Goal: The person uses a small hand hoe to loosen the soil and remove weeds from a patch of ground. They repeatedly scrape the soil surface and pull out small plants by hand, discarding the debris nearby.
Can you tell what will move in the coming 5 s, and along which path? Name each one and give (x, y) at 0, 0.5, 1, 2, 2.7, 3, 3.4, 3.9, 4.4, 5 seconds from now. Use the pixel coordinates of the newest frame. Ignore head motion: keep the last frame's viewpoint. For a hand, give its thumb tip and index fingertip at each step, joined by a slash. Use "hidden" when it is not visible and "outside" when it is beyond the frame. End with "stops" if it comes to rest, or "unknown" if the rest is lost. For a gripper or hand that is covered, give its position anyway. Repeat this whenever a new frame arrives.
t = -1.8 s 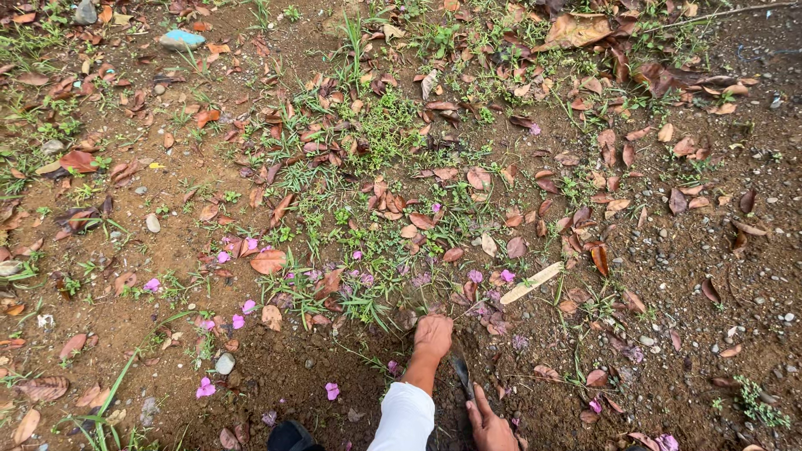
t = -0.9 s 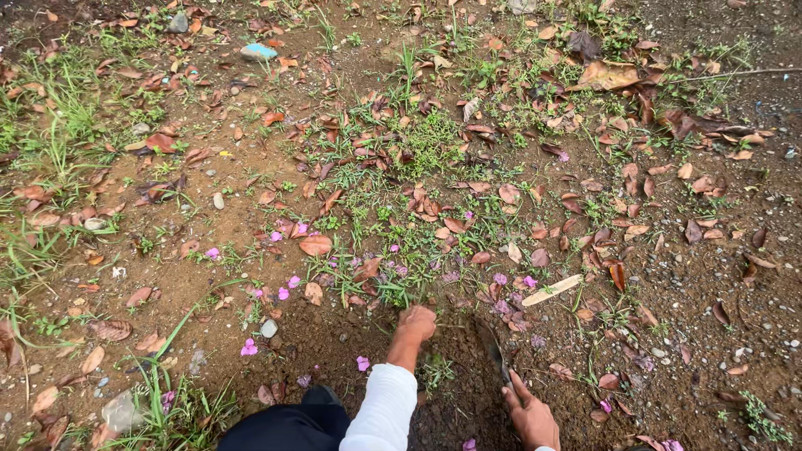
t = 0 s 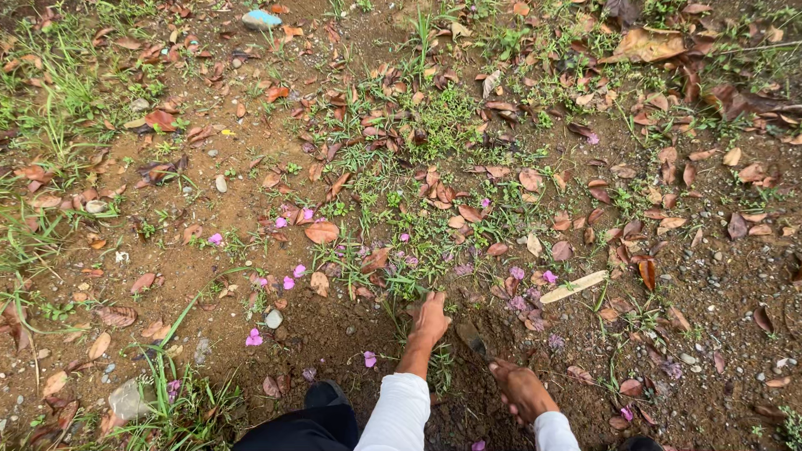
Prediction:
small metal hand hoe: (481, 350) (466, 356) (454, 348) (504, 340) (491, 348) (500, 337) (512, 329) (478, 315) (491, 318) (469, 315)
left hand: (449, 320)/(443, 295) (455, 316)/(448, 303) (446, 306)/(447, 300) (462, 341)/(462, 337) (467, 309)/(469, 306) (459, 313)/(463, 301) (441, 343)/(437, 340) (429, 350)/(422, 326) (468, 356)/(451, 357) (412, 341)/(439, 318)
right hand: (496, 368)/(495, 365) (471, 372)/(474, 364) (458, 356)/(457, 354) (521, 357)/(516, 356) (500, 362)/(502, 356) (502, 348)/(507, 336) (524, 348)/(524, 338) (489, 345)/(485, 326) (498, 326)/(498, 319) (478, 327)/(480, 315)

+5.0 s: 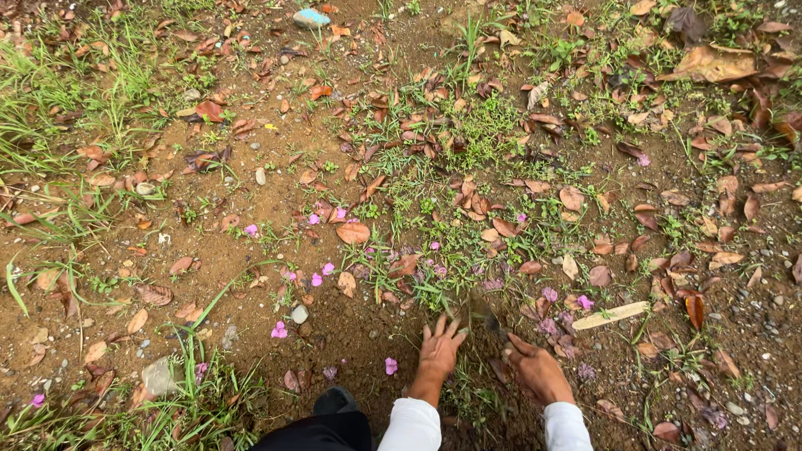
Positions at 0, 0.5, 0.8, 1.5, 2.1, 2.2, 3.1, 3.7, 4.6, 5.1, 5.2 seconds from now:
small metal hand hoe: (500, 335) (476, 346) (467, 347) (446, 348) (440, 339) (440, 334) (455, 338) (463, 336) (449, 333) (441, 331) (439, 330)
tuft of green grassy weed: (432, 293) (432, 293) (432, 293) (436, 279) (441, 284) (441, 283) (426, 276) (415, 273) (440, 283) (420, 271) (420, 272)
left hand: (437, 352)/(466, 331) (433, 321)/(417, 303) (434, 318)/(424, 291) (437, 305)/(444, 289) (437, 297)/(443, 284) (443, 300)/(444, 290) (435, 284)/(427, 287) (427, 279)/(423, 281) (454, 292)/(430, 273) (427, 273)/(427, 271) (426, 270)/(420, 265)
right hand: (508, 349)/(511, 335) (490, 361)/(489, 354) (476, 365)/(477, 354) (451, 343)/(446, 353) (445, 347)/(440, 342) (444, 338)/(438, 337) (458, 354)/(464, 340) (472, 346)/(472, 340) (438, 349)/(436, 350) (446, 342)/(442, 341) (442, 340)/(446, 337)

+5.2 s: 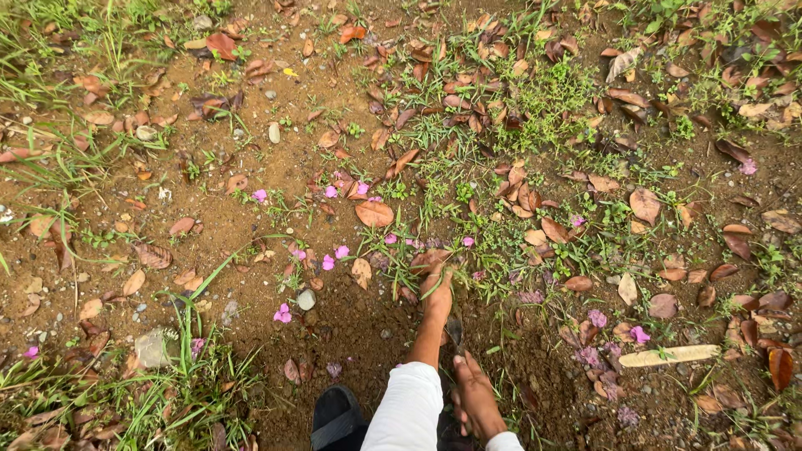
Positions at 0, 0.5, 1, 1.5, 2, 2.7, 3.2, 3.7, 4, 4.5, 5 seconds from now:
small metal hand hoe: (456, 343) (467, 343) (455, 369) (456, 339) (480, 334) (504, 366) (517, 370) (539, 375) (533, 365) (541, 347) (525, 313)
tuft of green grassy weed: (442, 274) (455, 280) (463, 284) (457, 283) (437, 286) (437, 294) (429, 325) (468, 421) (493, 444) (460, 363) (402, 375)
left hand: (449, 269)/(442, 261) (456, 280)/(443, 264) (451, 291)/(455, 272) (441, 294)/(446, 284) (431, 289)/(436, 289) (446, 281)/(424, 274) (457, 304)/(410, 273) (464, 380)/(486, 363) (467, 431)/(513, 404) (455, 331)/(464, 324) (500, 339)/(481, 318)
right hand: (458, 358)/(463, 350) (472, 365)/(481, 342) (463, 371)/(453, 376) (462, 347)/(461, 370) (476, 340)/(493, 340) (508, 397)/(522, 396) (516, 421)/(530, 418) (545, 399)/(556, 394) (538, 385)/(549, 382) (553, 358)/(554, 356) (542, 320)/(558, 312)

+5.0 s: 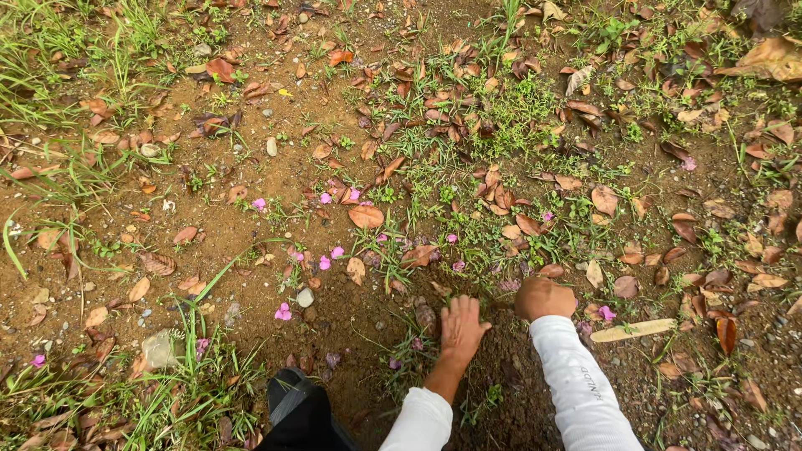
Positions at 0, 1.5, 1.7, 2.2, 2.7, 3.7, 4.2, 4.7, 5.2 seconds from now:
small metal hand hoe: (509, 298) (517, 294) (519, 294) (510, 301) (505, 300) (528, 331) (500, 347) (487, 335) (483, 342)
left hand: (488, 327)/(470, 309) (463, 282)/(462, 281) (466, 283)/(466, 286) (440, 332)/(445, 327) (441, 352)/(438, 350) (481, 302)/(462, 289) (461, 282)/(461, 285) (458, 286)/(456, 289) (481, 293)/(472, 263)
right hand: (524, 303)/(538, 296) (527, 299)/(567, 263) (525, 298)/(566, 266) (525, 299)/(559, 270) (521, 300)/(534, 296) (542, 347)/(546, 351) (510, 366)/(501, 362) (495, 351)/(487, 356) (490, 346)/(484, 355)

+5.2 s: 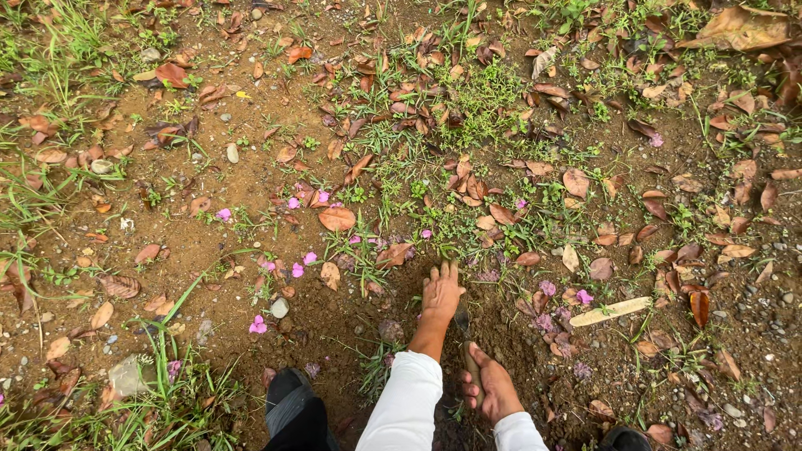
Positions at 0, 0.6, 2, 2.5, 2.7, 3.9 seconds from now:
small metal hand hoe: (466, 341) (466, 329) (489, 326) (478, 338) (488, 354) (487, 349)
left hand: (463, 290)/(452, 260) (460, 283)/(458, 281) (459, 340)/(449, 319) (451, 303)/(448, 301) (420, 289)/(418, 286) (459, 305)/(460, 295)
right hand: (473, 344)/(468, 355) (470, 341)/(459, 347) (502, 354)/(502, 348) (494, 356)/(491, 352) (514, 369)/(512, 373) (493, 361)/(501, 351)

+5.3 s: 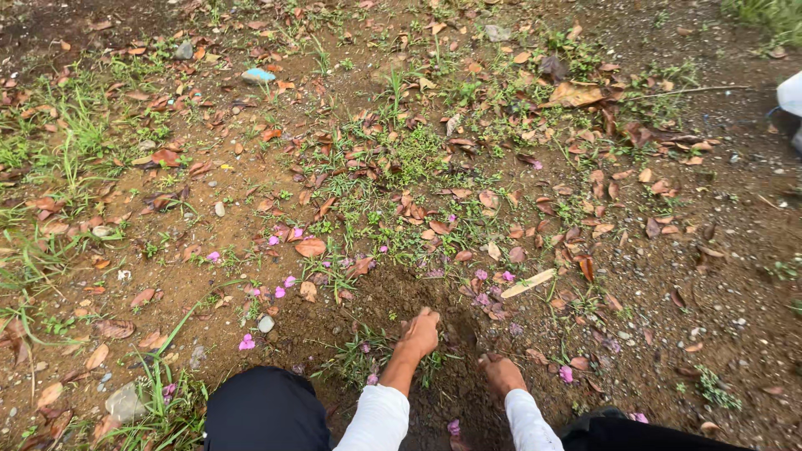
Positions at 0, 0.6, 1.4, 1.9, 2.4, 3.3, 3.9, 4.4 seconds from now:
small metal hand hoe: (477, 352) (565, 378) (570, 399) (564, 392) (580, 387) (551, 330) (552, 337) (552, 341)
left hand: (425, 333)/(438, 321) (481, 330)/(479, 322) (548, 362)/(549, 353) (553, 356)/(557, 356) (537, 322)/(531, 330) (542, 308)/(551, 304) (555, 313)/(553, 312) (549, 300)/(546, 301)
right hand: (478, 356)/(479, 359) (551, 388)/(549, 397) (577, 415)/(565, 420) (564, 404)/(556, 413) (588, 404)/(588, 403) (553, 343)/(546, 342) (549, 345)/(543, 343) (543, 354)/(543, 355)

